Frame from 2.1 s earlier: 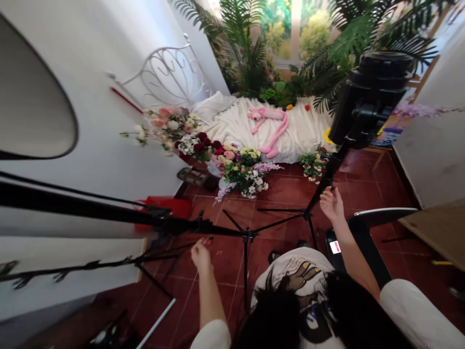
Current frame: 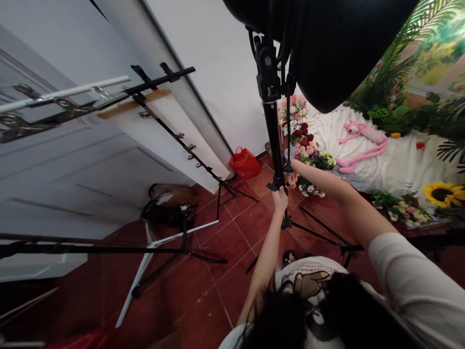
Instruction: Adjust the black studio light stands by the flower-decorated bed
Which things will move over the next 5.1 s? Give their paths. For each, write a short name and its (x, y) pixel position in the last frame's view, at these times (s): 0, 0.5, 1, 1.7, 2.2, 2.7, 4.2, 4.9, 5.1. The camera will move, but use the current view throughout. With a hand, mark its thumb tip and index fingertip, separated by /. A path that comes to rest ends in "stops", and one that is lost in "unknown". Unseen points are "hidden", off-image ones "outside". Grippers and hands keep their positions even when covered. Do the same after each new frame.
black light stand with reflector dish: (279, 179) (279, 179) (279, 179) (280, 180) (278, 178) (277, 165) stops
left hand: (280, 183)/(286, 189) (280, 185)/(287, 189) (281, 184)/(286, 189) (281, 182)/(287, 187) (284, 183)/(286, 185) (288, 180)/(285, 178) (290, 177)/(286, 184) stops

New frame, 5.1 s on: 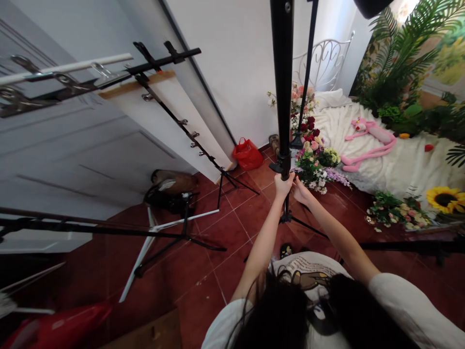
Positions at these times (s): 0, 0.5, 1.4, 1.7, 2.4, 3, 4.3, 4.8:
black light stand with cylindrical LED head: (441, 248) (441, 248) (441, 248) (441, 248) outside outside outside outside
left hand: (296, 172)/(290, 179) (295, 171)/(291, 178) (341, 206)/(338, 207) (436, 236)/(436, 231) (460, 244)/(446, 249) (459, 243)/(444, 248) (454, 245)/(444, 244) (454, 244)/(445, 244)
right hand: (294, 173)/(284, 181) (289, 171)/(296, 181) (370, 229)/(368, 227) (413, 268)/(413, 266) (432, 262)/(426, 257) (434, 248)/(426, 266) outside outside

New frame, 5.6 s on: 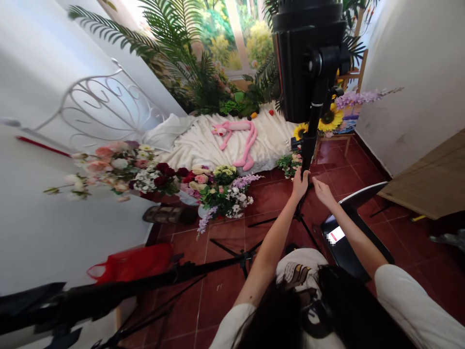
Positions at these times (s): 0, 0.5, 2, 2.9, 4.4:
black light stand with reflector dish: (80, 302) (80, 302) (80, 302) (80, 302) (107, 289)
black light stand with cylindrical LED head: (308, 145) (309, 145) (310, 146) (313, 147) (259, 223)
left hand: (307, 169)/(308, 172) (307, 168)/(308, 171) (306, 169)/(308, 172) (287, 211)/(293, 214) (155, 282)/(172, 266)
right hand: (313, 178)/(313, 188) (310, 178)/(313, 192) (302, 186)/(312, 192) (308, 183)/(312, 195) (193, 251)/(177, 250)

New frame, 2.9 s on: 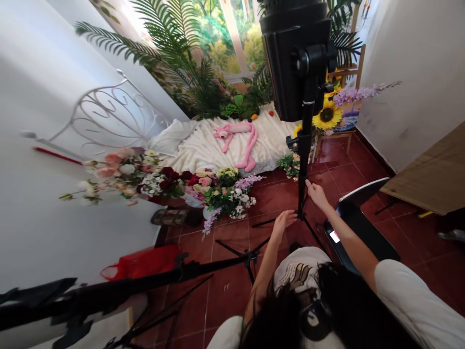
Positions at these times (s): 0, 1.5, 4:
black light stand with reflector dish: (91, 297) (105, 294) (135, 266)
black light stand with cylindrical LED head: (304, 143) (249, 218) (249, 218)
left hand: (287, 209)/(293, 212) (160, 280)/(176, 266) unknown
right hand: (306, 181)/(311, 193) (196, 251)/(180, 250) (192, 248)/(189, 251)

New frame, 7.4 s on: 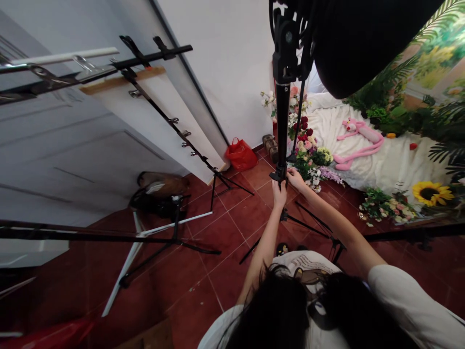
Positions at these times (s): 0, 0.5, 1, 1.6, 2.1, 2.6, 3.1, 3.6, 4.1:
black light stand with cylindrical LED head: (440, 231) (440, 231) (440, 231) (440, 231) (440, 231) outside stops
left hand: (284, 179)/(283, 175) (284, 178)/(283, 174) (284, 179)/(283, 176) (301, 197)/(293, 194) (418, 224)/(418, 222) (435, 229)/(425, 234) stops

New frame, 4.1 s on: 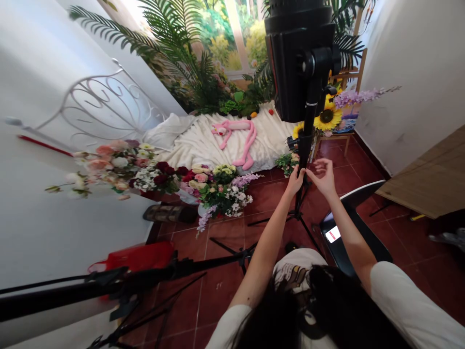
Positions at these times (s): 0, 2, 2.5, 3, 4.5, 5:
black light stand with cylindrical LED head: (304, 144) (302, 163) stops
left hand: (305, 166)/(306, 169) (291, 167)/(305, 170) unknown
right hand: (308, 171)/(318, 163) (307, 192)/(307, 185) (308, 179)/(311, 182) (304, 184)/(313, 182) (305, 182)/(313, 192) (281, 221)/(290, 223)

